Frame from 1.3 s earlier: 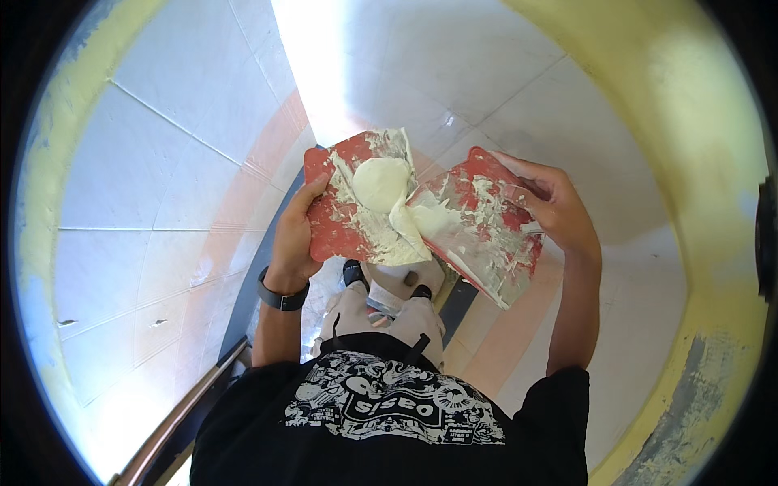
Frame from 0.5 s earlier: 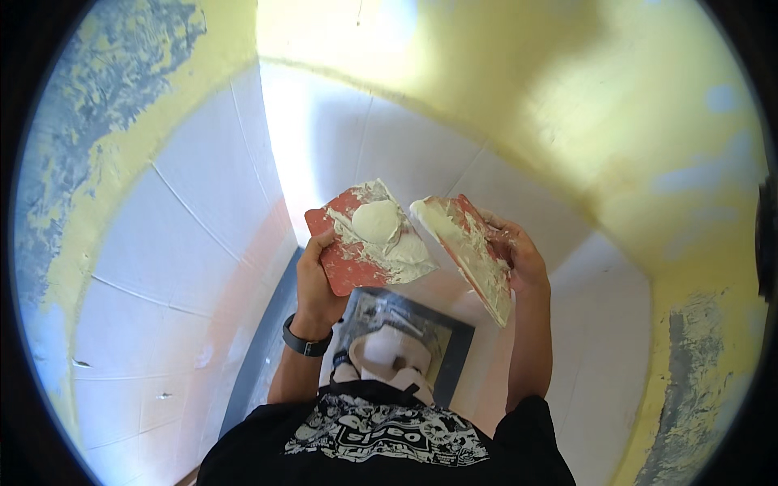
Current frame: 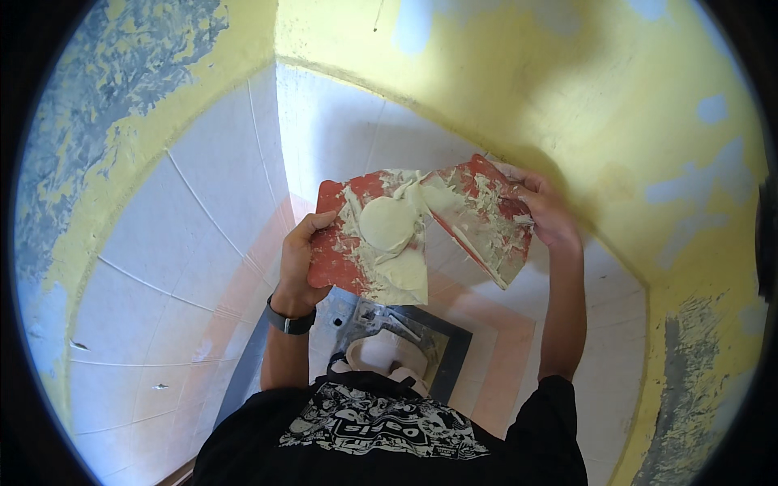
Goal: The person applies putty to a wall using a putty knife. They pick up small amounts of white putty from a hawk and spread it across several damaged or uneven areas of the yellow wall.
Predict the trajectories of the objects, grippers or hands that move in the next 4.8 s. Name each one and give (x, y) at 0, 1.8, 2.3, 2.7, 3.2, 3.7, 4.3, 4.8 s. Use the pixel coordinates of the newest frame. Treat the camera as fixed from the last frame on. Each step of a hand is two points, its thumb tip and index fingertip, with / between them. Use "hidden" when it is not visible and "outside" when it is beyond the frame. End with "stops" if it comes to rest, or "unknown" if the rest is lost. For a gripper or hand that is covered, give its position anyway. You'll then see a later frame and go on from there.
red scraper with a mound of putty: (371, 237) (370, 232) (384, 219) (377, 228) (375, 229) (379, 230) (375, 231) (372, 230)
left hand: (327, 213)/(352, 206) (333, 230)/(353, 210) (367, 235)/(365, 209) (368, 250)/(360, 219) (347, 234)/(361, 216) (347, 233)/(354, 217) (343, 227)/(353, 210) (333, 226)/(353, 211)

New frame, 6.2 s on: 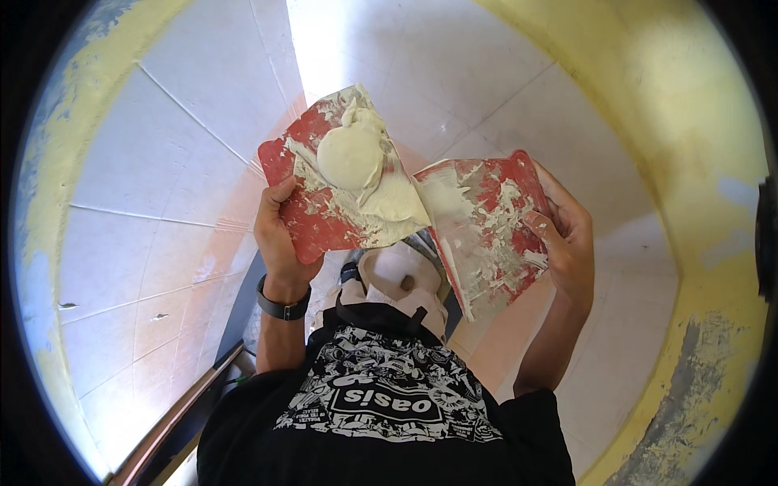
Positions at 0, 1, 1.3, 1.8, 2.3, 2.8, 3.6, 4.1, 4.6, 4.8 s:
red scraper with a mound of putty: (342, 177) (346, 168) (344, 162) (367, 163) (348, 176) (331, 176) (334, 166) (365, 154) (378, 160) (377, 159)
red putty-smeared scraper: (485, 228) (476, 230) (449, 241) (525, 172) (525, 165) hidden hidden hidden hidden hidden
left hand: (283, 183)/(305, 165) (303, 186)/(324, 167) (311, 187)/(331, 163) (306, 174)/(331, 146) (281, 199)/(304, 172) (281, 187)/(302, 159) (291, 183)/(315, 157) (317, 166)/(345, 149) (333, 175)/(357, 158) (336, 167)/(362, 154)
right hand: (531, 212)/(530, 163) (520, 214)/(515, 169) (494, 214)/(477, 181) (535, 183)/(498, 156) (511, 184)/(459, 149) unknown

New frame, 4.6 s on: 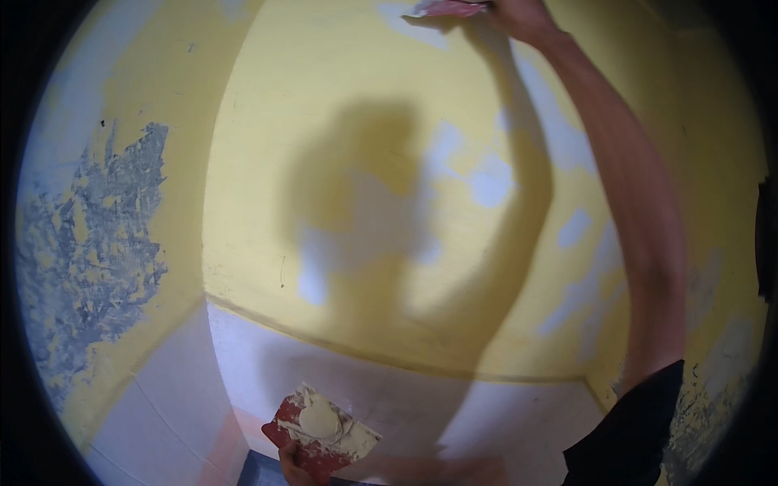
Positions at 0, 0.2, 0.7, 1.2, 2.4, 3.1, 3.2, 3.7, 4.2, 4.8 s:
red scraper with a mound of putty: (319, 433) (317, 432) (314, 432) (312, 435) (297, 439) (304, 440) (298, 443) (301, 452) (294, 462) outside
red putty-smeared scraper: (447, 10) (472, 40) (397, 16) (495, 12) (416, 68) (509, 57) (491, 87) (415, 419) (392, 450) (395, 436)
left hand: (294, 445)/(304, 434) (292, 441)/(306, 431) (289, 441)/(300, 429) (282, 437)/(301, 429) (282, 452)/(276, 429) (275, 450)/(286, 434) (275, 455)/(279, 437) (265, 463)/(276, 449) (255, 474)/(268, 457) (276, 485)/(292, 477)
right hand: (485, 5)/outside (488, 53)/(480, 42) (433, 6)/outside (546, 16)/(525, 14) (449, 110)/(435, 98) (519, 84)/(514, 82) (484, 114)/(479, 112) (451, 409)/(441, 366) (417, 426)/(403, 388) (408, 407)/(378, 380)

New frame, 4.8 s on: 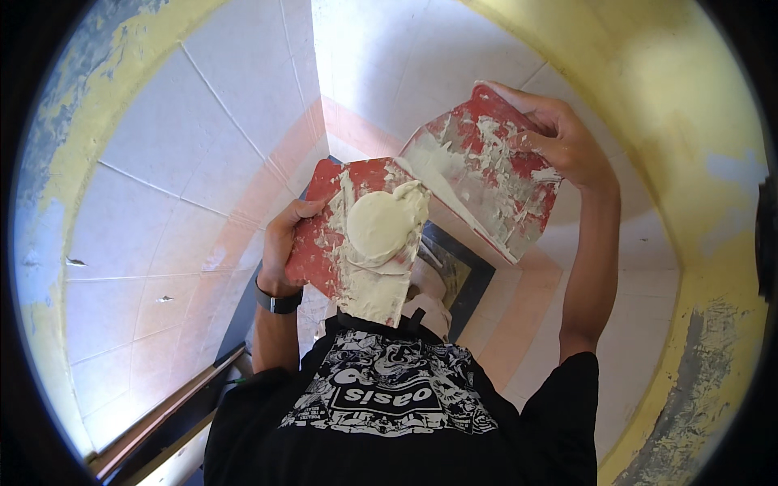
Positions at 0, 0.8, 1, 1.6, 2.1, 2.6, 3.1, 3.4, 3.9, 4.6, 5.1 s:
red scraper with a mound of putty: (357, 237) (376, 210) (386, 189) (376, 182) (382, 187) (375, 190) (354, 187) (340, 170) (349, 159) (338, 163) (344, 167)
red putty-smeared scraper: (486, 168) (479, 191) (485, 175) (457, 167) (464, 173) (493, 139) hidden hidden hidden hidden hidden
left hand: (317, 197)/(341, 192) (332, 184)/(358, 180) (337, 172)/(364, 164) (324, 173)/(351, 164) (328, 181)/(355, 168) (325, 190)/(347, 176) (311, 196)/(326, 179) (297, 179)/(326, 164) (306, 170)/(339, 162) (294, 172)/(322, 161) (302, 181)/(328, 169)
right hand: (517, 136)/(492, 87) (501, 166)/(475, 140) (504, 153)/(482, 130) (476, 160)/(443, 135) (491, 161)/(475, 136) (511, 155)/(487, 135) unknown

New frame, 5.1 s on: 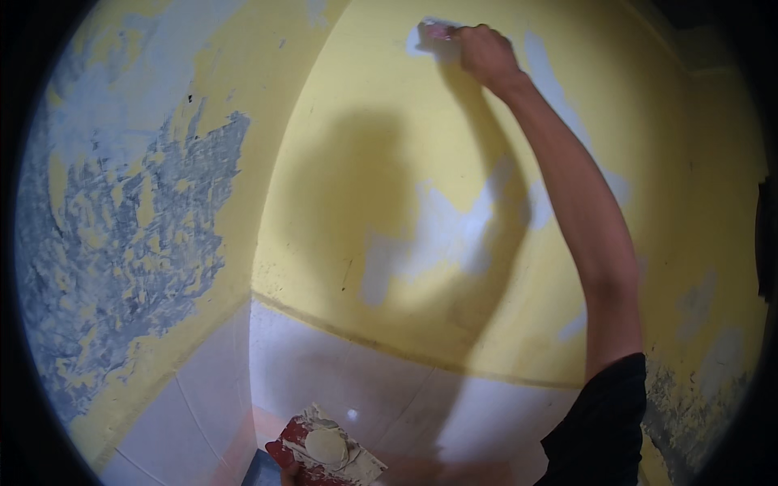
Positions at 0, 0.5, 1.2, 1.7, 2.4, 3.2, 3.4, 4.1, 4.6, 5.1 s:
red scraper with a mound of putty: (323, 450) (328, 451) (311, 456) (320, 463) (308, 463) (323, 482) (322, 477) (297, 463) stops
red putty-smeared scraper: (450, 33) (418, 33) (422, 336) (410, 406) (393, 464) (410, 445) (413, 452) (460, 110) (425, 75) (401, 60)
left hand: (295, 464)/(305, 451) (300, 460)/(306, 445) (278, 469)/(283, 445) (282, 478)/(286, 453) (277, 479)/(282, 466) (279, 478)/(289, 468) (285, 472)/(298, 464) (269, 471)/(276, 449) (266, 467)/(268, 452) (269, 472)/(280, 457)
right hand: (470, 49)/(460, 42) (439, 53)/(428, 50) (452, 317)/(438, 281) (439, 394)/(426, 363) (418, 474)/(408, 465) (412, 417)/(388, 405) (410, 426)/(385, 416) (491, 115)/(493, 93) (434, 98)/(415, 87) (391, 82)/(381, 77)

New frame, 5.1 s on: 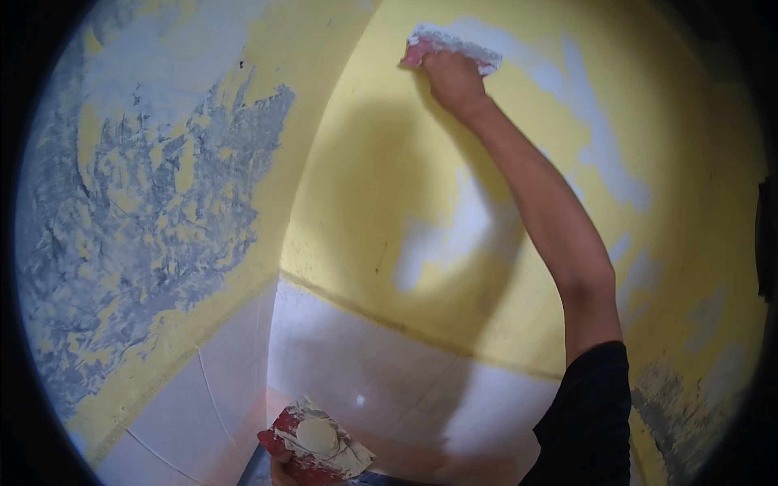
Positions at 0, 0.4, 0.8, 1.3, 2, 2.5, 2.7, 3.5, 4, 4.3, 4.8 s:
red scraper with a mound of putty: (314, 443) (316, 452) (303, 449) (308, 451) (329, 450) (323, 448) (316, 447) (322, 447) (320, 446) (302, 438) (299, 435)
red putty-smeared scraper: (450, 51) (477, 70) (430, 232) (404, 441) (408, 439) (407, 439) (406, 442) (460, 275) (425, 19) (409, 57) (393, 65)
left hand: (287, 454)/(299, 439) (291, 462)/(301, 446) (282, 468)/(285, 444) (278, 464)/(280, 444) (302, 463)/(309, 452) (293, 461)/(301, 447) (286, 461)/(290, 447) (295, 459)/(301, 436) (291, 455)/(296, 435) (280, 452)/(286, 435) (276, 450)/(289, 440)
right hand: (440, 71)/(429, 66) (466, 91)/(462, 91) (454, 263)/(440, 232) (423, 417)/(409, 390) (421, 414)/(403, 393) (418, 416)/(397, 400) (417, 420)/(397, 402) (500, 282)/(489, 254) (433, 37)/(411, 17) (413, 78)/(394, 64) (386, 91)/(375, 86)

